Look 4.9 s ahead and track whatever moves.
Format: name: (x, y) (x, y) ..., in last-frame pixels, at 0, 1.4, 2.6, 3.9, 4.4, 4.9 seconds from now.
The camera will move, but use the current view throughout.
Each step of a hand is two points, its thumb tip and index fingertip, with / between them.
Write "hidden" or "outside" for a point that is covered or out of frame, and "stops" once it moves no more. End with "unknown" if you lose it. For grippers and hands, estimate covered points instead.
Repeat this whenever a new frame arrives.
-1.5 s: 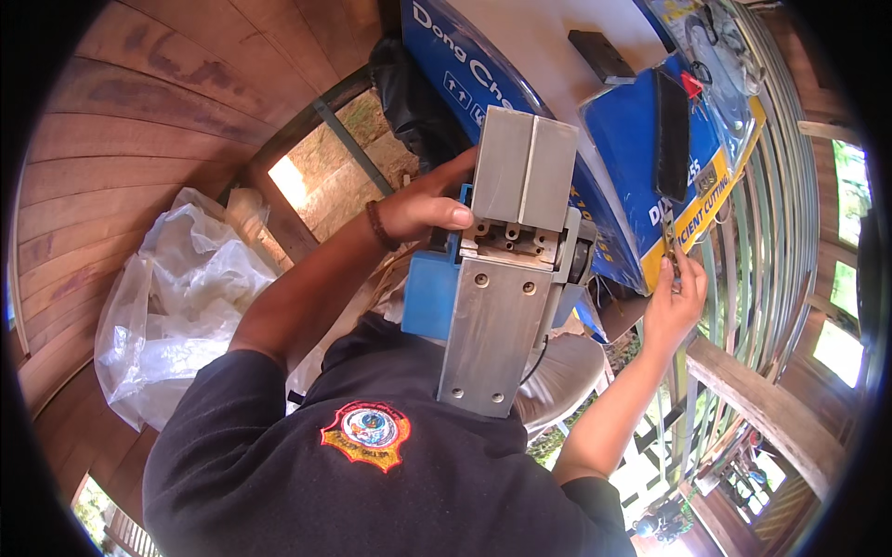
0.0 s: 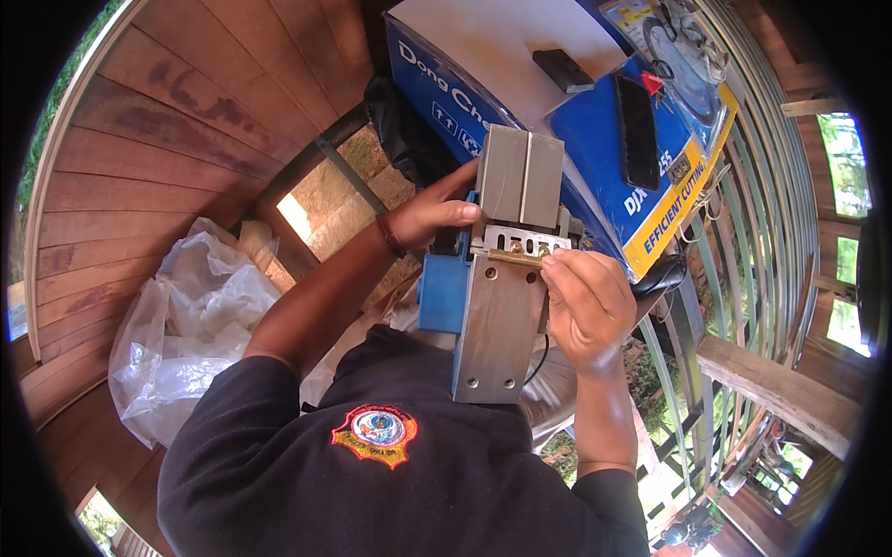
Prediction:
blue and silver electric planer: (505, 267) (505, 267) (484, 266) (486, 264) (463, 251) (394, 225)
slotted brass-coloured planer blade: (524, 246) (510, 239) (488, 239) (491, 241) (468, 221) (388, 184)
left hand: (480, 211)/(503, 157) (488, 216)/(508, 157) (475, 238)/(465, 171) (463, 232)/(462, 177) (443, 210)/(450, 170) (375, 166)/(374, 174)
right hand: (551, 278)/(547, 259) (544, 268)/(531, 241) (503, 294)/(556, 239) (527, 246)/(542, 224) (600, 254)/(607, 245) (626, 298)/(625, 297)

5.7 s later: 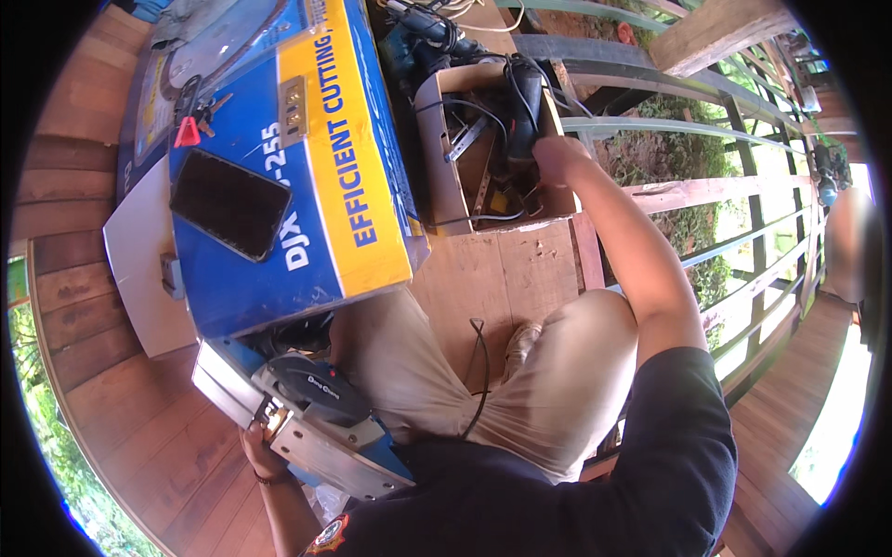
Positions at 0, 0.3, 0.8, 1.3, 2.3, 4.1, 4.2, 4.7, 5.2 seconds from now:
blue and silver electric planer: (300, 418) (296, 428) (294, 433) (309, 409) (340, 389) (342, 405) (338, 399) stops
slotted brass-coloured planer blade: (269, 418) (264, 429) (258, 440) (280, 406) (318, 371) (325, 389) (321, 383) (319, 379) (314, 377)
black three-hole clamp plate: hidden hidden hidden (496, 180) (353, 363) (390, 408) (382, 401) (354, 377) (332, 391)
left hand: (247, 426)/(253, 394) (246, 436)/(255, 409) (234, 444)/(250, 417) (259, 416)/(254, 383) (291, 394)/(268, 343) (305, 421)/(268, 357) (300, 414)/(264, 352) (290, 407)/(268, 347) (282, 407)/(271, 348)
right hand: (545, 166)/(542, 162) (517, 167)/(512, 169) (517, 186)/(508, 186) (502, 175)/(503, 177) (381, 361)/(350, 347) (423, 410)/(371, 398) (417, 401)/(362, 394) (387, 385)/(346, 367) (365, 392)/(330, 392)

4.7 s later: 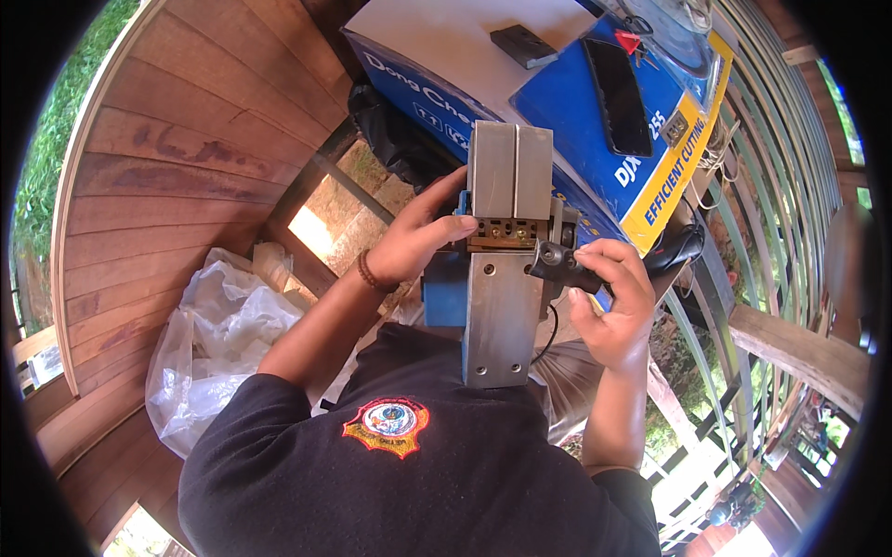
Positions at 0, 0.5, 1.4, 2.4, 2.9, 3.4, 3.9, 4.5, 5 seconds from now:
blue and silver electric planer: (503, 258) (496, 255) (499, 254) (498, 254) (497, 254) (489, 249) (470, 250) (476, 255) (484, 258)
black three-hole clamp plate: (564, 267) (543, 256) (501, 230) (495, 228) (493, 227) (491, 221) (469, 221) (474, 228) (483, 230)
left hand: (471, 221)/(474, 166) (459, 213)/(467, 168) (459, 214)/(468, 169) (454, 207)/(464, 167) (455, 207)/(466, 168) (442, 206)/(456, 168) (467, 216)/(458, 174) (467, 233)/(465, 183) (481, 238)/(474, 181)
right hand: (572, 294)/(582, 258) (557, 282)/(560, 258) (531, 261)/(522, 234) (523, 251)/(511, 230) (519, 254)/(505, 226) (507, 293)/(528, 249) (491, 308)/(508, 277) (496, 313)/(517, 285) (501, 313)/(524, 287)

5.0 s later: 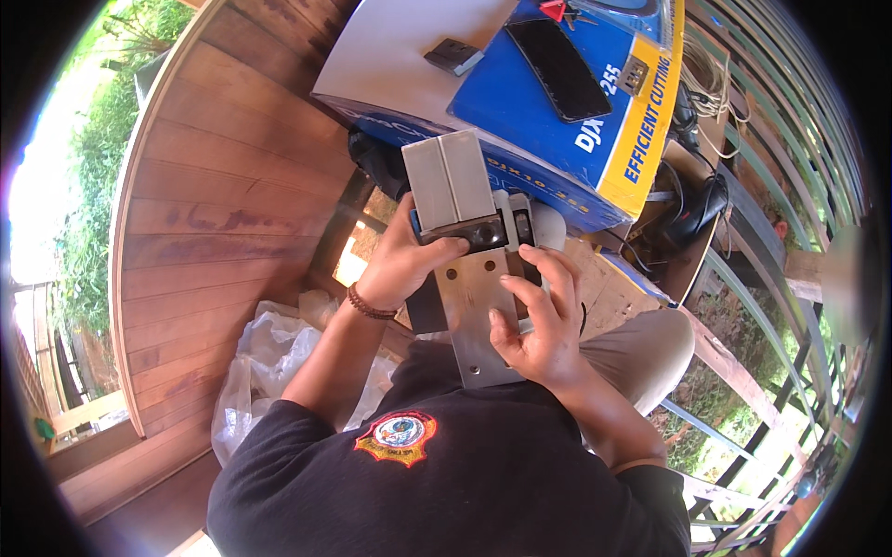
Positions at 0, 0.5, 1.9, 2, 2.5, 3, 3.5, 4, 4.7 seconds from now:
blue and silver electric planer: (468, 260) (473, 260) (478, 259) (478, 259) (481, 258) (465, 255) (423, 257) (432, 268) (447, 275)
black three-hole clamp plate: (466, 235) (472, 235) (475, 235) (475, 234) (479, 233) (465, 231) (404, 222) (411, 246) (443, 262)
left hand: (461, 242)/(450, 193) (466, 240)/(445, 192) (432, 240)/(445, 195) (429, 242)/(444, 194) (449, 233)/(453, 198) (453, 227)/(444, 195) (389, 221)/(391, 198) (404, 247)/(396, 213) (434, 260)/(412, 211)
right hand: (497, 310)/(508, 278) (505, 308)/(514, 272) (497, 290)/(497, 231) (497, 290)/(497, 231) (498, 289)/(498, 231) (489, 291)/(493, 229) (630, 358)/(656, 333) (641, 235)/(639, 234) (632, 224)/(635, 223)

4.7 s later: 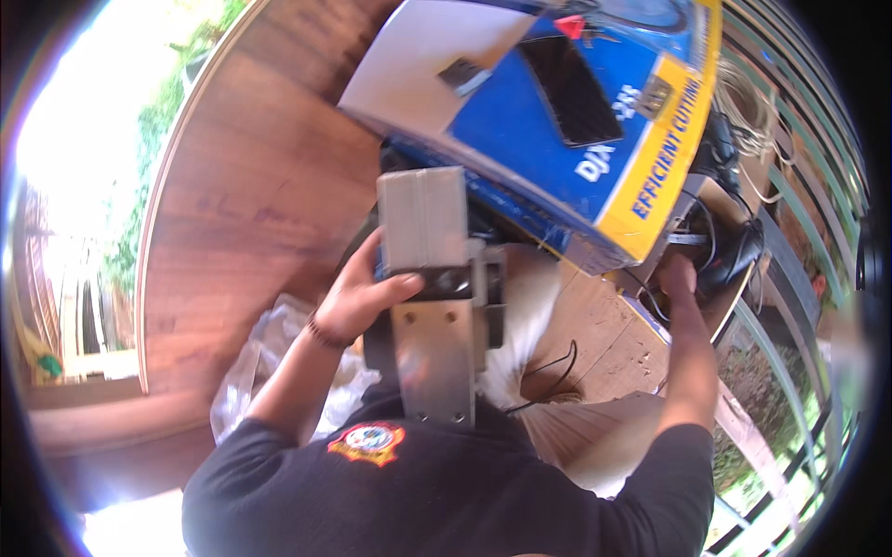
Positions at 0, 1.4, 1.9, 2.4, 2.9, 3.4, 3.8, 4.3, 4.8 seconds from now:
blue and silver electric planer: (433, 298) (494, 283) (496, 283) (496, 284) (497, 283) (504, 285) (514, 273) (508, 272) (497, 277)
black three-hole clamp plate: (431, 284) (503, 258) (506, 256) (507, 257) (508, 256) (515, 256) (523, 247) (517, 247) (495, 254)
left hand: (416, 281)/(411, 230) (485, 256)/(474, 212) (485, 252)/(475, 216) (486, 250)/(477, 217) (486, 249)/(477, 214) (499, 254)/(484, 217) (507, 245)/(490, 212) (502, 246)/(485, 209) (485, 246)/(476, 218)
right hand: (663, 267)/(666, 266) (522, 264)/(518, 249) (522, 261)/(519, 244) (515, 258)/(520, 247) (516, 257)/(522, 250) (509, 255)/(537, 252) (523, 243)/(544, 250) (517, 244)/(543, 251) (500, 247)/(525, 249)

